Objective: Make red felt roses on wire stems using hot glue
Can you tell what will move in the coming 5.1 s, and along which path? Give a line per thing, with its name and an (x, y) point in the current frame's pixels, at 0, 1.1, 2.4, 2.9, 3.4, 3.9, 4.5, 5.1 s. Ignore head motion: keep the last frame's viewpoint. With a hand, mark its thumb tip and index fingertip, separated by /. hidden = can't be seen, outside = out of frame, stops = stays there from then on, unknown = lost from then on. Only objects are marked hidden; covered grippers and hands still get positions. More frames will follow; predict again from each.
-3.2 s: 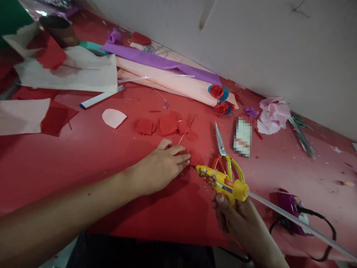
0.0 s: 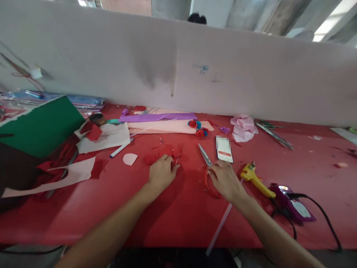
wire stem with red bud: (177, 158) (184, 136) (192, 150) stops
left hand: (177, 165)/(172, 165) (185, 147)/(186, 143) (192, 155)/(190, 154) stops
right hand: (209, 170)/(207, 170) (201, 144)/(199, 141) (204, 147)/(202, 146) (205, 147)/(202, 146) (205, 147)/(202, 146) (205, 148)/(202, 146) (209, 145)/(205, 147) (208, 146)/(206, 147)

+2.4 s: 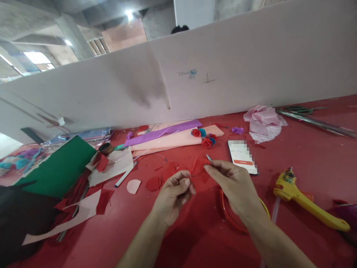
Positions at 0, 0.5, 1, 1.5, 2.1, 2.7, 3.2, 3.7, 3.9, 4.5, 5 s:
wire stem with red bud: (192, 170) (191, 170) (191, 170) (191, 170) (193, 171) (194, 171) (194, 171) (196, 173) (197, 171) (200, 171) (200, 175)
left hand: (191, 180)/(190, 177) (191, 179)/(190, 175) (191, 178)/(190, 174) (191, 178)/(190, 173) (192, 178)/(191, 174) (192, 178)/(193, 173) (192, 181)/(191, 175) (194, 177)/(192, 177) (195, 176)/(193, 177) (202, 176)/(200, 175) (202, 181)/(198, 179)
right hand: (205, 167)/(203, 163) (206, 166)/(204, 163) (206, 167)/(204, 164) (205, 167)/(204, 164) (208, 164)/(206, 167) (207, 165)/(206, 167) (207, 165)/(208, 169) (208, 166)/(207, 169) (209, 165)/(210, 168) (211, 163)/(211, 167) (209, 165)/(209, 170)

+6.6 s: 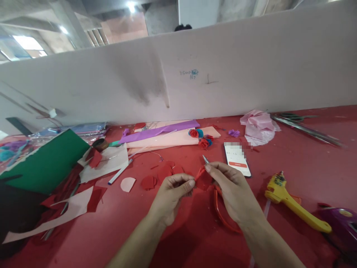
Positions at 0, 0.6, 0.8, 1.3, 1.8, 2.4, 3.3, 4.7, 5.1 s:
wire stem with red bud: (197, 177) (197, 179) (197, 178) (194, 179) (194, 178) (195, 181) (194, 183) (188, 176) (190, 176)
red felt petal: (202, 176) (202, 176) (201, 175) (198, 176) (199, 175) (198, 177) (197, 178) (192, 168) (192, 168)
left hand: (196, 182)/(194, 182) (197, 182)/(197, 183) (197, 184)/(195, 183) (196, 184)/(191, 181) (194, 181)/(194, 186) (198, 186)/(193, 185) (197, 189)/(191, 186) (189, 178)/(187, 175) (190, 176)/(189, 177)
right hand: (205, 166)/(203, 170) (205, 166)/(202, 167) (205, 166)/(201, 168) (203, 170)/(202, 166) (204, 169)/(204, 164) (203, 171)/(203, 164) (202, 173)/(203, 164) (193, 180)/(193, 180) (194, 180)/(193, 179)

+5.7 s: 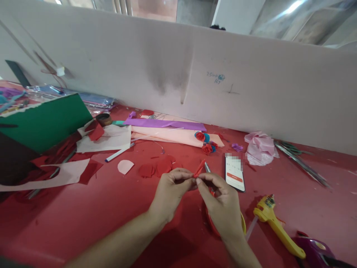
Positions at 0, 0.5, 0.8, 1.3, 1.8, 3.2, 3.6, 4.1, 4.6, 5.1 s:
wire stem with red bud: (196, 175) (197, 176) (202, 174) (205, 175) (195, 175) (197, 178) (202, 177) (199, 174) (201, 175) (201, 177)
red felt petal: (199, 169) (202, 171) (205, 170) (207, 169) (195, 170) (197, 173) (204, 171) (202, 168) (204, 171) (205, 172)
left hand: (199, 179)/(198, 179) (197, 182)/(198, 185) (199, 181)/(201, 185) (204, 189)/(206, 195) (196, 175)/(197, 191) (200, 184)/(199, 178) (199, 181)/(200, 166) (199, 180)/(198, 174) (199, 182)/(197, 181) (201, 183)/(198, 183)
right hand: (199, 181)/(197, 180) (197, 179)/(198, 178) (200, 178)/(197, 176) (204, 178)/(199, 180) (196, 180)/(191, 185) (197, 182)/(195, 183) (201, 181)/(200, 178) (200, 178)/(195, 176) (208, 178)/(206, 175) (209, 177)/(207, 177)

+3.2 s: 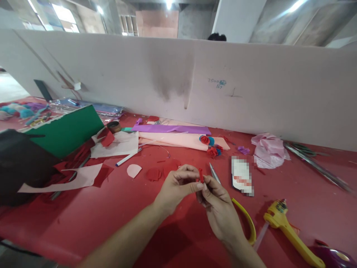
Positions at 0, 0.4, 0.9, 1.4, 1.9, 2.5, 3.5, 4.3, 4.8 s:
red felt petal: (201, 176) (209, 173) (207, 170) (209, 173) (210, 175) (209, 176) (208, 175) (206, 171) (209, 175)
left hand: (205, 186)/(204, 181) (203, 183)/(204, 169) (204, 183)/(203, 177) (205, 184)/(203, 184) (206, 185)/(204, 185) (207, 185)/(204, 186) (206, 187)/(204, 182) (205, 186)/(203, 187) (206, 188)/(202, 187)
right hand: (202, 184)/(200, 185) (206, 183)/(205, 181) (205, 180)/(200, 178) (213, 181)/(211, 177) (214, 180)/(211, 180) (215, 180)/(213, 180) (203, 182)/(200, 182) (204, 181)/(204, 177) (213, 179)/(209, 179)

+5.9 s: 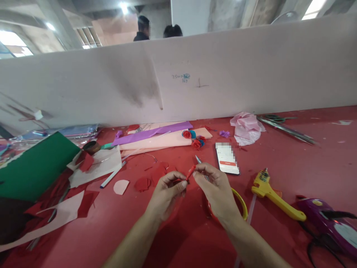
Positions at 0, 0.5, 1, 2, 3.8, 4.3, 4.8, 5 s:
yellow hot glue gun: (271, 194) (271, 194) (271, 194) (271, 194) (279, 189) (277, 185) (239, 172) (219, 176)
wire stem with red bud: (188, 177) (186, 177) (183, 176) (185, 175) (181, 170) (173, 165) (147, 159) (140, 166)
red felt petal: (191, 172) (188, 172) (186, 171) (187, 170) (183, 165) (175, 159) (150, 153) (145, 161)
left hand: (188, 184)/(184, 181) (187, 182)/(183, 181) (184, 181)/(182, 181) (185, 183)/(183, 180) (183, 179)/(182, 178) (172, 173)/(171, 173) (144, 168)/(145, 166) (137, 177)/(139, 177)
right hand: (195, 173)/(192, 174) (195, 172)/(191, 171) (193, 173)/(190, 173) (188, 177)/(187, 176) (280, 196)/(279, 190) (260, 192)/(256, 187) (222, 178)/(224, 174) (208, 182)/(208, 179)

